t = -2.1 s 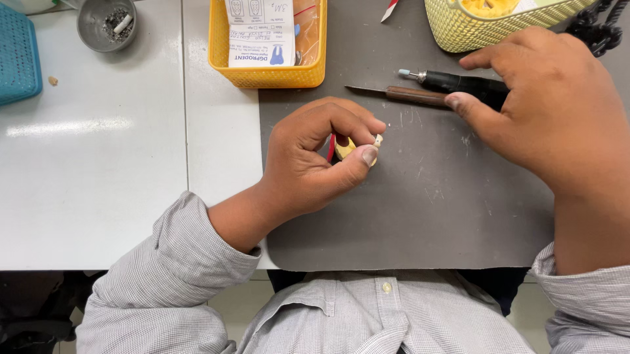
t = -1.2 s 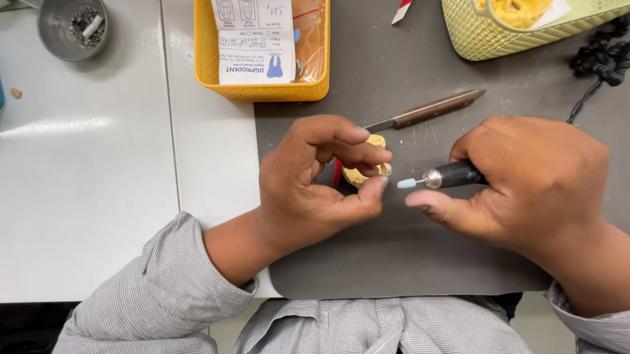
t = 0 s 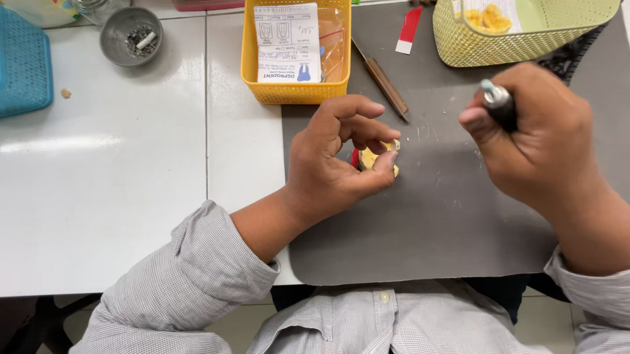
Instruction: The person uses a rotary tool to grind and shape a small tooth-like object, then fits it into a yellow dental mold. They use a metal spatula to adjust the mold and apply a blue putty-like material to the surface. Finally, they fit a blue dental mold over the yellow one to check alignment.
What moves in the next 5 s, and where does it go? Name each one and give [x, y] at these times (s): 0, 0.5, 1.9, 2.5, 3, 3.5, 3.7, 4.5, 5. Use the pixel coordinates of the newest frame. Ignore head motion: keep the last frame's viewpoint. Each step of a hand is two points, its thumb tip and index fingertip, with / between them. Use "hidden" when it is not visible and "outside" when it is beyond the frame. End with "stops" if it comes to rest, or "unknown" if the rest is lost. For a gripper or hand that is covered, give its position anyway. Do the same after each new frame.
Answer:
black rotary tool with blue tip: [502, 108] [455, 160] [444, 180] stops
small ivory tooth crown: [393, 146] [404, 165] [396, 171] stops
left hand: [395, 151]/[373, 109] [404, 175]/[385, 119] [389, 182]/[395, 122] [388, 184]/[396, 126] [393, 180]/[392, 128] [394, 181]/[392, 129] [395, 182]/[390, 130] stops
right hand: [460, 109]/[484, 107] [409, 188]/[461, 156] [405, 210]/[460, 177] [416, 211]/[461, 179] [411, 210]/[457, 177] [408, 212]/[457, 180] [409, 212]/[460, 181] [407, 213]/[457, 179] [405, 215]/[457, 182]

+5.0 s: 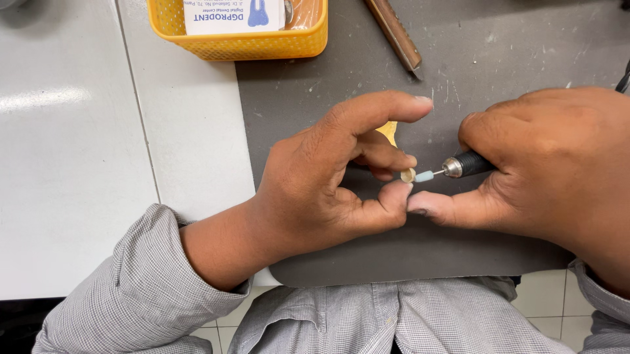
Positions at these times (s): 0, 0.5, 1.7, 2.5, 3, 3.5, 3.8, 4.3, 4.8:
black rotary tool with blue tip: [472, 162] [471, 161] [468, 166] [471, 164] [469, 167] [536, 185] [518, 218] [510, 235] [492, 163]
small ivory tooth crown: [408, 175] [406, 177] [405, 179] [409, 183] [409, 181] [417, 170] [424, 171] [421, 179] [418, 187]
left hand: [408, 184]/[408, 108] [403, 184]/[409, 106] [398, 182]/[413, 117] [408, 182]/[408, 119] [407, 182]/[407, 121] [408, 189]/[383, 83] [406, 190]/[383, 90] [411, 209]/[402, 109] [412, 203]/[394, 97]
right hand: [413, 206]/[491, 161] [413, 206]/[494, 164] [414, 202]/[492, 166] [419, 206]/[488, 162] [414, 204]/[495, 169] [435, 203]/[470, 138] [434, 184]/[450, 165] [444, 213]/[440, 183] [423, 210]/[503, 156]

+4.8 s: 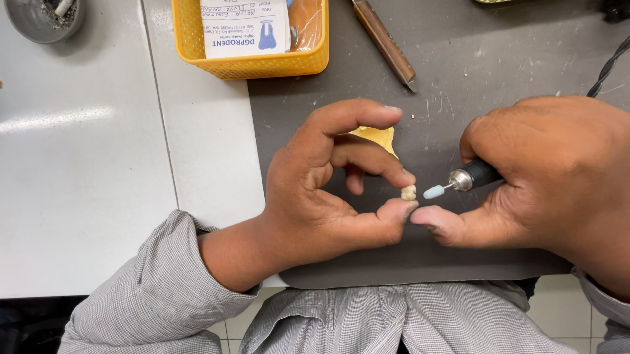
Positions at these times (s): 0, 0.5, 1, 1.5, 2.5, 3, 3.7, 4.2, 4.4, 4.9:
black rotary tool with blue tip: [479, 173] [465, 174] [464, 174] [466, 176] [465, 176] [464, 176] [464, 178] [469, 175] [468, 179] [465, 180]
left hand: [405, 208]/[385, 115] [402, 199]/[387, 120] [401, 201]/[385, 124] [403, 199]/[387, 124] [401, 200]/[388, 125] [401, 200]/[389, 125] [400, 200]/[388, 129] [404, 206]/[387, 135] [401, 206]/[386, 136] [402, 203]/[391, 136]
right hand: [418, 217]/[490, 167] [405, 214]/[474, 168] [414, 209]/[474, 165] [419, 213]/[477, 171] [419, 212]/[474, 169] [418, 209]/[475, 166] [415, 211]/[479, 172] [411, 216]/[467, 167] [415, 216]/[477, 170] [417, 210]/[477, 174]

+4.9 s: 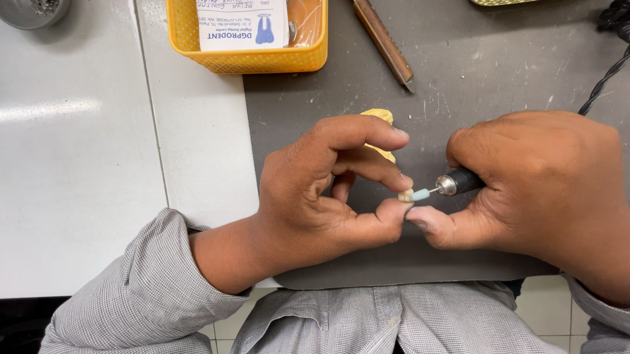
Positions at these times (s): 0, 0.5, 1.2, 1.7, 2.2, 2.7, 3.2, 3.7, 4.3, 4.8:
black rotary tool with blue tip: [466, 180] [465, 181] [470, 177] [513, 93] [572, 93] stops
small ivory tooth crown: [406, 196] [404, 193] [409, 196] [396, 187] [409, 183] [417, 208] [453, 165] [469, 138] [469, 148] [439, 198]
yellow dental mold: [379, 148] [379, 148] [379, 148] [379, 148] [379, 148] [379, 148] [379, 148] [374, 144] [374, 136] [386, 174]
left hand: [402, 203]/[393, 134] [402, 203]/[390, 131] [403, 202]/[387, 133] [395, 188]/[402, 161] [402, 202]/[394, 118] [407, 227]/[402, 122] [368, 198]/[392, 138] [367, 176]/[398, 105] [384, 180]/[381, 79] [392, 208]/[409, 119]
right hand: [416, 210]/[478, 175] [411, 213]/[480, 176] [413, 208]/[477, 166] [500, 111]/[530, 83] [454, 155]/[471, 109] [416, 215]/[429, 194] [461, 179]/[447, 151] [489, 146]/[459, 128] [463, 158]/[449, 143] [446, 222]/[449, 186]

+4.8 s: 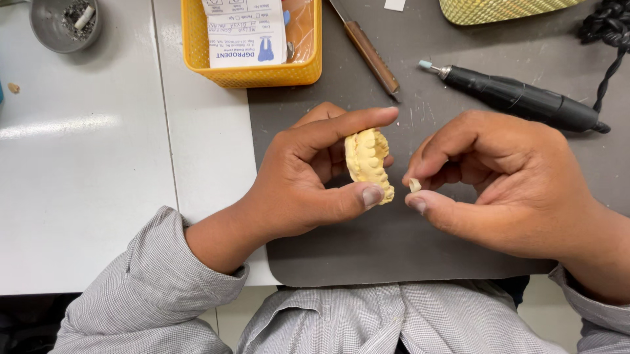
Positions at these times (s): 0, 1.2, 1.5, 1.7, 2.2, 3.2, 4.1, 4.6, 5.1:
small ivory tooth crown: [414, 185] [402, 197] [404, 192] [393, 190] [396, 195] hidden hidden hidden hidden
yellow dental mold: [369, 165] [378, 175] [375, 175] [371, 173] [375, 177] [383, 218] [372, 183] [373, 177] [373, 172]
left hand: [375, 193]/[385, 121] [383, 216]/[388, 141] [383, 216]/[387, 141] [372, 214]/[378, 139] [376, 222]/[367, 156] [385, 243]/[375, 259] [379, 239]/[364, 155] [382, 227]/[369, 147] [382, 219]/[369, 141]
right hand: [422, 205]/[422, 174] [421, 208]/[423, 188] [419, 206]/[425, 192] [417, 197]/[415, 173] [401, 222]/[420, 178] [426, 213]/[423, 161] [407, 221]/[409, 187] [411, 217]/[409, 185] [404, 223]/[404, 173]

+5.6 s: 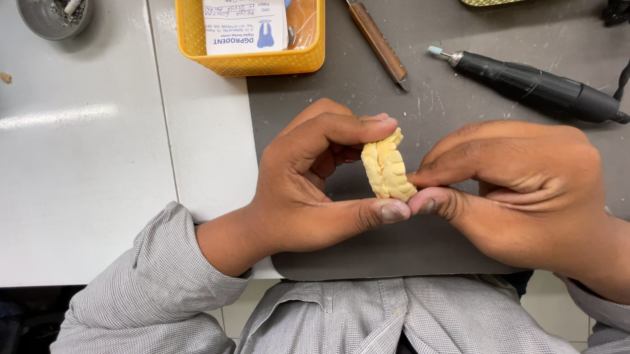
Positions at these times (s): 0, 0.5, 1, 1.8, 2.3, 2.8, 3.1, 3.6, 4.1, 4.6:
small ivory tooth crown: hidden hidden hidden [372, 153] [352, 167] [347, 150] [351, 153] [350, 155] [349, 157] [340, 155]
yellow dental mold: [387, 167] [387, 161] [387, 163] [358, 156] [337, 170] [330, 155] [332, 158] [338, 158] [333, 161] [330, 157]
wooden-handled metal spatula knife: [372, 35] [372, 35] [372, 35] [371, 29] [527, 120] [443, 176] [430, 174] [421, 176] [425, 174] [418, 183]
left hand: [396, 216]/[386, 133] [398, 206]/[390, 125] [387, 210]/[383, 129] [376, 183]/[365, 142] [356, 192]/[363, 144] [360, 172]/[346, 133] [365, 173]/[338, 137] [366, 167]/[335, 145] [368, 170]/[328, 140] [359, 166]/[325, 145]
right hand: [415, 197]/[420, 181] [412, 192]/[425, 175] [408, 198]/[414, 172] [392, 88]/[404, 46] [509, 144]/[508, 146] [472, 212]/[470, 173] [457, 218]/[453, 180] [441, 214]/[436, 173] [447, 210]/[442, 171] [442, 228]/[434, 197]

